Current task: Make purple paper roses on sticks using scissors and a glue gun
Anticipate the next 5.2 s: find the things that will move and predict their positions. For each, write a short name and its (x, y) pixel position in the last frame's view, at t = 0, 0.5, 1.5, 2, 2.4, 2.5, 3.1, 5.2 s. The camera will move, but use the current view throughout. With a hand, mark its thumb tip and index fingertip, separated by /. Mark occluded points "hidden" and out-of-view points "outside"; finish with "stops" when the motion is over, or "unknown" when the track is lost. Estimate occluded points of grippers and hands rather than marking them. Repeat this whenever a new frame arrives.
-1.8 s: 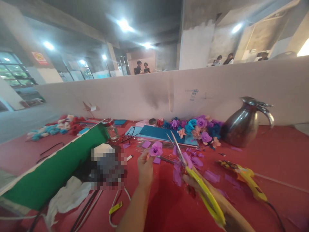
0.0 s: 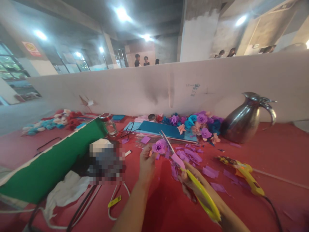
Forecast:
purple paper rose on a stick: (160, 147) (159, 146) (156, 147) (156, 147) (156, 146) (156, 146) (152, 143) (166, 143)
large scissors with yellow and red handles: (188, 174) (189, 174) hidden hidden (189, 174) (189, 174) (200, 174) (199, 181)
yellow hot glue gun: (243, 171) (243, 171) (243, 171) (243, 171) (243, 171) (243, 171) (243, 171) (248, 159)
left hand: (159, 150)/(159, 148) (159, 150)/(158, 146) (158, 149)/(157, 144) (158, 150)/(157, 144) (159, 150)/(158, 143) (159, 150)/(158, 143) (160, 148)/(159, 148) (167, 151)/(166, 150)
right hand: (180, 172)/(175, 170) (181, 173)/(181, 179) unknown

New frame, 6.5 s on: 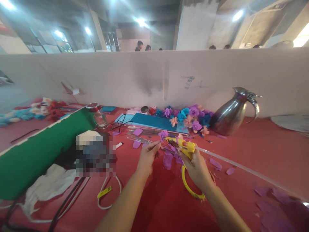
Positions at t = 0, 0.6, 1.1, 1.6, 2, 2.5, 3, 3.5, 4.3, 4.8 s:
purple paper rose on a stick: (163, 137) (163, 135) (163, 136) (164, 135) (160, 134) (163, 134) (166, 135) (165, 135) (169, 149) (172, 147)
yellow hot glue gun: (185, 147) (185, 147) (186, 147) (186, 147) (207, 142) (223, 157) stops
left hand: (162, 145)/(162, 145) (161, 144)/(161, 144) (162, 144)/(162, 143) (162, 144)/(162, 144) (160, 142)/(159, 140) (162, 144)/(163, 141) (164, 145)/(165, 141) (164, 145)/(164, 142) (167, 150)/(167, 145) (165, 151)/(165, 150)
right hand: (181, 153)/(182, 148) (181, 153)/(183, 151) (181, 153)/(183, 152) (182, 153)/(183, 150) (200, 147)/(203, 152) (166, 145)/(171, 138) (166, 140)/(166, 141) (168, 141)/(169, 141) (169, 151)/(168, 148) (170, 151)/(168, 148)

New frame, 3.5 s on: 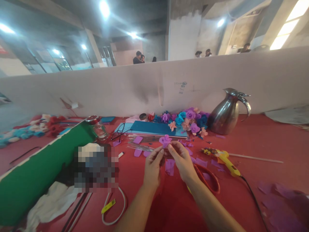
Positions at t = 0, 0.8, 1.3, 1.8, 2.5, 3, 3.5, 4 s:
purple paper rose on a stick: (165, 141) (170, 154) (173, 153) (169, 153) (167, 156) (168, 155) (161, 150) (163, 152)
left hand: (164, 151)/(165, 148) (168, 156)/(168, 151) (166, 157)/(166, 156) (172, 157)/(172, 152) (166, 155)/(170, 153) (168, 155)/(170, 154) (164, 152)/(166, 150) (162, 153)/(163, 152)
right hand: (168, 147)/(169, 147) (171, 157)/(169, 154) (171, 157)/(169, 154) (171, 157)/(169, 155) (175, 156)/(170, 154) (175, 152)/(174, 157) (173, 153)/(172, 155) (170, 157)/(169, 158)

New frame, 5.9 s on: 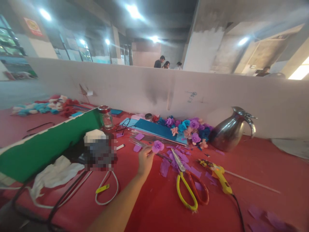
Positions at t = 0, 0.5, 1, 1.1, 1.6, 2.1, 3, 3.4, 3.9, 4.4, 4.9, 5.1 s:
purple paper rose on a stick: (158, 147) (159, 143) (157, 146) (156, 145) (160, 148) (167, 153) (167, 154) (167, 155) (166, 154) (167, 152) stops
left hand: (156, 150)/(157, 152) (156, 149)/(158, 149) (156, 151)/(157, 155) (157, 150)/(158, 153) (161, 154)/(163, 154) (164, 157)/(165, 160) (165, 156)/(164, 162) (163, 157)/(164, 162) stops

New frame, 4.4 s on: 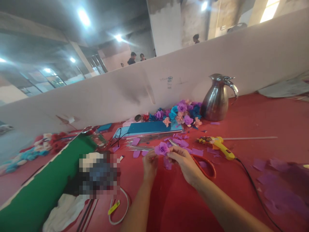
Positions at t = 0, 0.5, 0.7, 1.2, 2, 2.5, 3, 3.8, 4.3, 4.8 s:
purple paper rose on a stick: (162, 149) (163, 148) (161, 147) (151, 139) (161, 153) (140, 143) (143, 144) (169, 145) (163, 148) (155, 145)
left hand: (160, 154)/(161, 160) (161, 153)/(162, 160) (160, 153)/(162, 158) (158, 151)/(159, 147) (175, 160)/(172, 157) (152, 149)/(153, 151) (156, 152)/(156, 151) (173, 163)/(170, 152) (166, 155)/(168, 152) (159, 153)/(159, 151)
right hand: (167, 153)/(169, 158) (164, 153)/(165, 158) (164, 155)/(166, 158) (171, 158)/(162, 147) (167, 164)/(159, 158) (161, 168)/(162, 178) (171, 151)/(169, 146) (167, 153)/(165, 153) (168, 157)/(163, 155) (164, 163)/(160, 163)

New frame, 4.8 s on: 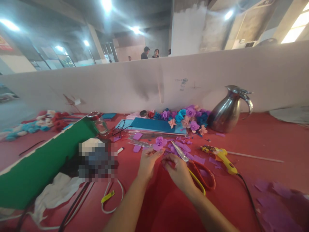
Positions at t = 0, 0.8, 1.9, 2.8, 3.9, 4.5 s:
purple paper rose on a stick: (160, 143) (153, 138) (153, 136) (153, 143) (163, 149) (166, 149)
left hand: (163, 151)/(162, 150) (164, 152)/(163, 152) (158, 147)/(159, 146) (154, 146)/(155, 145) (160, 150)/(160, 151) (165, 152)/(165, 153)
right hand: (165, 162)/(161, 162) (167, 161)/(163, 159) (163, 160)/(163, 164) (166, 159)/(165, 168) (174, 150)/(169, 153) (170, 155)/(169, 156)

